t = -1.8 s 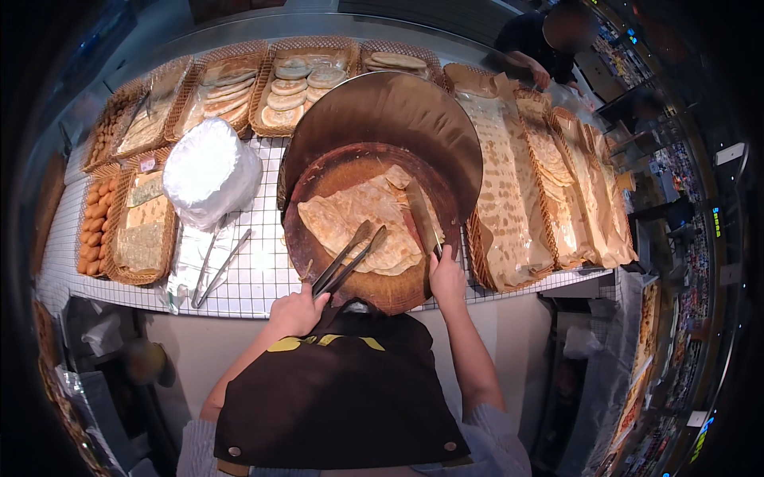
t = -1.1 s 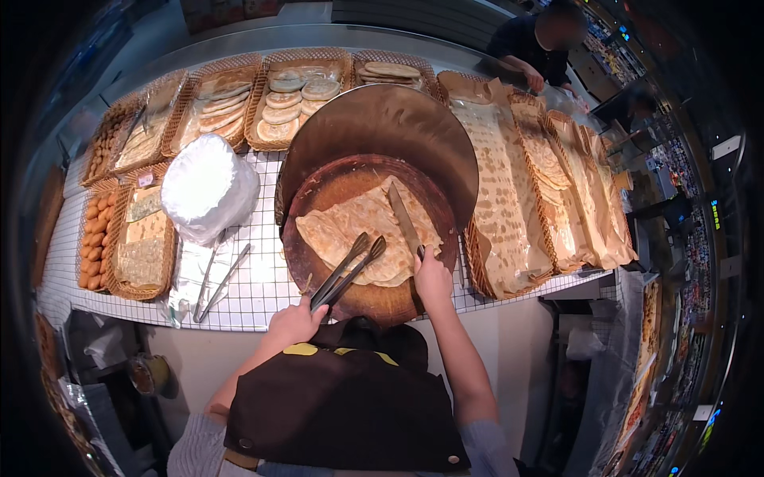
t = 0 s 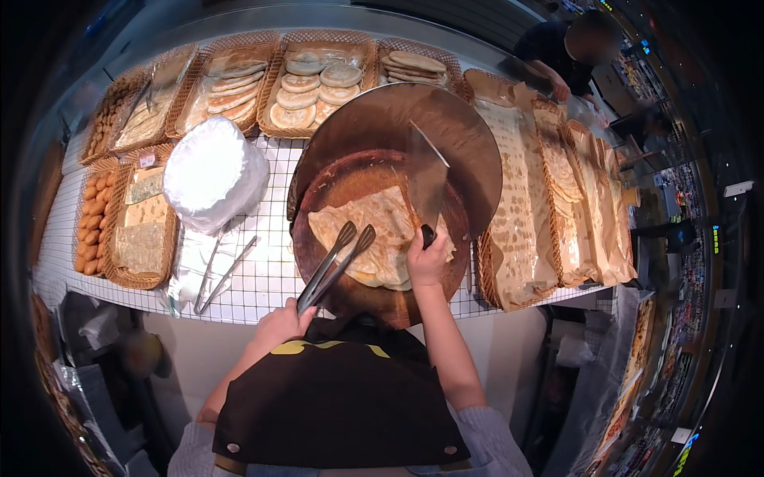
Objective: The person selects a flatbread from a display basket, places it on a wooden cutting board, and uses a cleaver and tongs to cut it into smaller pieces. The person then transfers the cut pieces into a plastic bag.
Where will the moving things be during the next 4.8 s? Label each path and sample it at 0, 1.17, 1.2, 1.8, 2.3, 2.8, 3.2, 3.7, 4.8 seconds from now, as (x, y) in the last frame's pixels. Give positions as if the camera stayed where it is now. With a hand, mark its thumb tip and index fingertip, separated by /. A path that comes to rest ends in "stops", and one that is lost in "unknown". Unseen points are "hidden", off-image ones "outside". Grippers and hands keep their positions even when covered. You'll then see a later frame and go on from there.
cleaver with dark handle: (426, 185) (423, 251) (422, 249) (425, 216) (415, 178) (430, 227) (411, 239) (389, 211) (427, 189)
metal tongs with slotted tips: (337, 265) (338, 263) (338, 262) (330, 266) (327, 264) (327, 268) (328, 268) (329, 272) (305, 273)
left hand: (313, 309)/(291, 310) (315, 304)/(292, 308) (315, 304)/(291, 308) (307, 309)/(285, 312) (304, 308)/(285, 312) (304, 309)/(285, 315) (308, 313)/(289, 317) (314, 320)/(293, 324) (290, 311)/(280, 327)
right hand: (410, 228)/(424, 230) (431, 304)/(444, 306) (428, 304)/(441, 306) (430, 272)/(444, 267) (406, 244)/(419, 239) (411, 290)/(427, 279) (417, 283)/(429, 278) (396, 254)/(409, 249) (393, 250)/(407, 245)

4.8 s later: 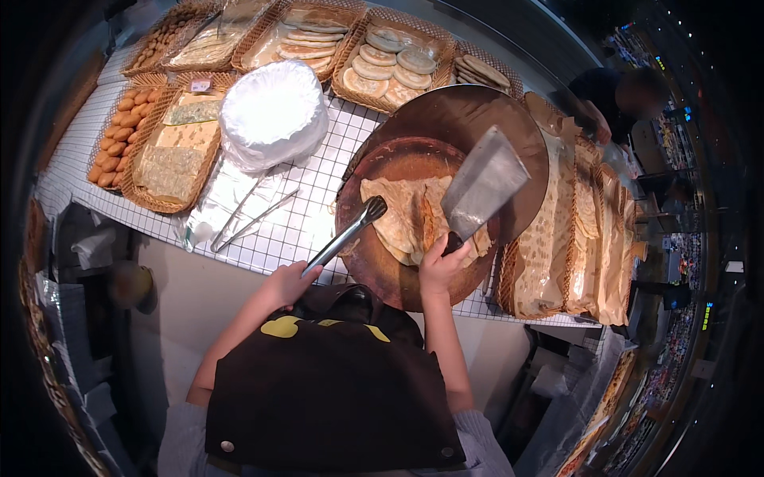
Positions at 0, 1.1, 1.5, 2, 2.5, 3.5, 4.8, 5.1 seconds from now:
sauced flatbread: (420, 217) (420, 217) (420, 217) (420, 217) (424, 224) (406, 192) (412, 201) (415, 200)
cleaver with dark handle: (481, 187) (405, 207) (438, 195) (443, 270) (451, 247) (410, 258) (457, 266) (463, 263)
metal tongs with slotted tips: (345, 236) (337, 230) (335, 229) (336, 231) (368, 237) (408, 232) (389, 209) (386, 211)
left hand: (321, 269)/(303, 284) (309, 269)/(290, 275) (311, 270)/(292, 273) (311, 269)/(290, 276) (351, 270)/(327, 286) (397, 263)/(379, 249) (364, 243)/(336, 232) (364, 250)/(335, 240)
right hand: (436, 234)/(449, 233) (403, 238)/(415, 243) (415, 249)/(425, 250) (450, 317)/(459, 313) (452, 286)/(461, 280) (410, 288)/(407, 291) (459, 301)/(457, 305) (481, 285)/(466, 289)

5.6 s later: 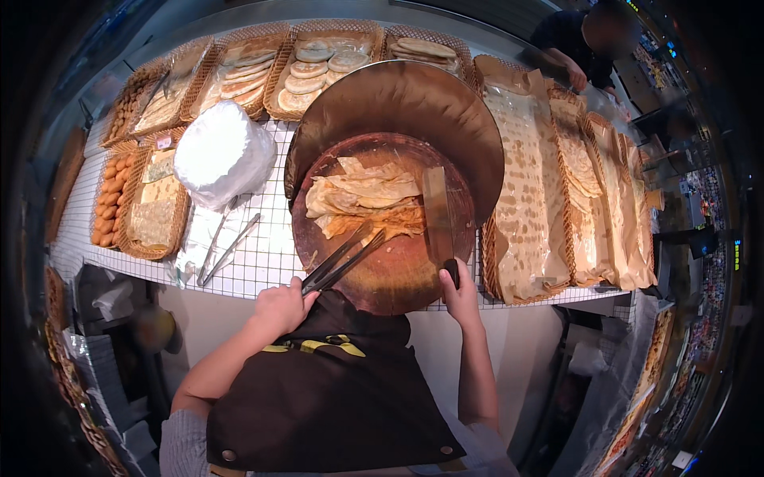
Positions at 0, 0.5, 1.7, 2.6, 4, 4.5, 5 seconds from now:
cleaver with dark handle: (438, 221) (393, 185) (414, 233) (423, 198) (373, 219) (342, 195) (391, 196)
metal tongs with slotted tips: (343, 258) (328, 205) (320, 226) (310, 232) (301, 231) (287, 250) (281, 237)
left hand: (317, 295)/(293, 290) (310, 245)/(284, 248) (303, 269)/(281, 272) (291, 274)/(272, 277) (282, 272)/(272, 279) (270, 293)/(263, 302) (260, 289)/(258, 297)
right hand: (444, 271)/(447, 264) (404, 218)/(415, 223) (417, 271)/(428, 279) (394, 256)/(405, 257) (364, 258)/(378, 268) (336, 232)/(353, 238) (385, 248)/(395, 253)

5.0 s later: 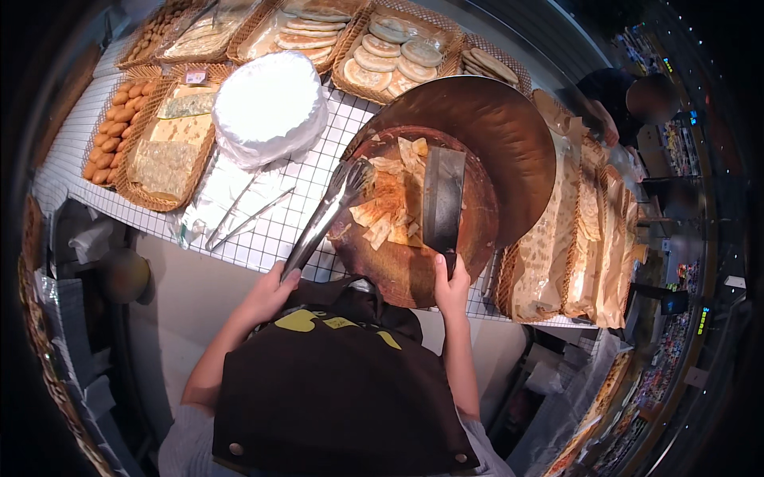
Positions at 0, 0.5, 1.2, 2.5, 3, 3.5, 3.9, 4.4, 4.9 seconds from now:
cleaver with dark handle: (443, 203) (423, 228) hidden hidden hidden (528, 284) stops
metal tongs with slotted tips: (325, 217) (284, 210) (263, 228) (261, 219) stops
clear plastic bag: hidden hidden hidden (290, 105) (452, 114) (438, 246) (442, 273) (432, 275) (377, 274)
left hand: (296, 270)/(285, 276) (266, 260)/(253, 257) (249, 264)/(233, 249) (257, 127)/(272, 128) (289, 131)/(267, 110) (407, 224)/(412, 215) (415, 273)/(434, 272) (332, 287)/(364, 268) (344, 289)/(360, 273)
right hand: (438, 255)/(441, 260) (441, 275)/(453, 275) (419, 192)/(421, 172) (300, 72)/(292, 80) (543, 164)/(528, 153) (467, 296)/(472, 290) (450, 239)/(444, 234) (508, 254)/(507, 249) (407, 263)/(446, 261)

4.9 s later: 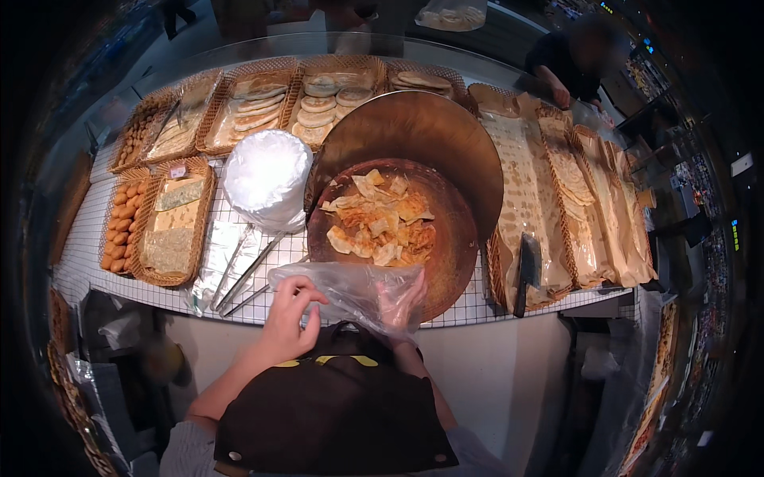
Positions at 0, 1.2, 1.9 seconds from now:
clear plastic bag: (352, 298) (371, 228) (365, 249)
left hand: (317, 314)/(327, 296) (354, 204)/(363, 207) (345, 242)/(329, 243)
right hand: (387, 284)/(422, 271) (423, 216)/(421, 202) (398, 247)/(408, 239)

